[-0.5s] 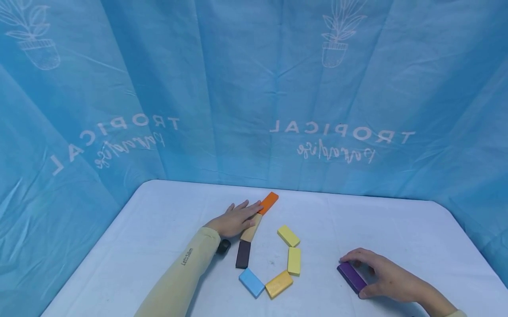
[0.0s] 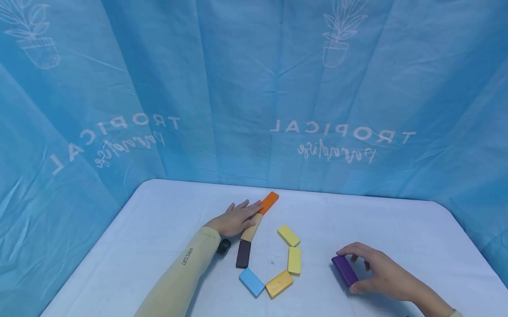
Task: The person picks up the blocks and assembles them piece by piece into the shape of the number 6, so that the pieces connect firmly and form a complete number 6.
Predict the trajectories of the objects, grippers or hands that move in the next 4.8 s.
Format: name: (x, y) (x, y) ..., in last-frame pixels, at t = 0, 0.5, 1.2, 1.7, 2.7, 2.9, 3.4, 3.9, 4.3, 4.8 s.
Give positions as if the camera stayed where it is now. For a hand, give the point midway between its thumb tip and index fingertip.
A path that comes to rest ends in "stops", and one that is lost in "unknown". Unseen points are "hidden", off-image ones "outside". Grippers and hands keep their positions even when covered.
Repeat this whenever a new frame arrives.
purple block: (344, 270) (331, 264) (310, 257) (294, 248) (277, 240) (275, 238) (267, 238) stops
right hand: (334, 267) (322, 263) (299, 257) (284, 249) (270, 242) (268, 241) (260, 241) (259, 241) (257, 239) (256, 237)

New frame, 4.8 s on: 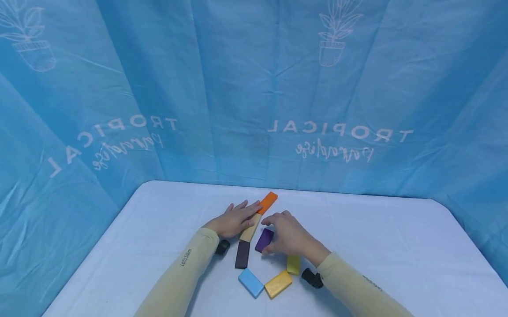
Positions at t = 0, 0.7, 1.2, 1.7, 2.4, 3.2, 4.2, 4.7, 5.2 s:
right hand: (255, 237) (256, 241) (254, 239) (254, 239) (266, 224) (279, 233) (277, 233) (275, 234) (278, 231)

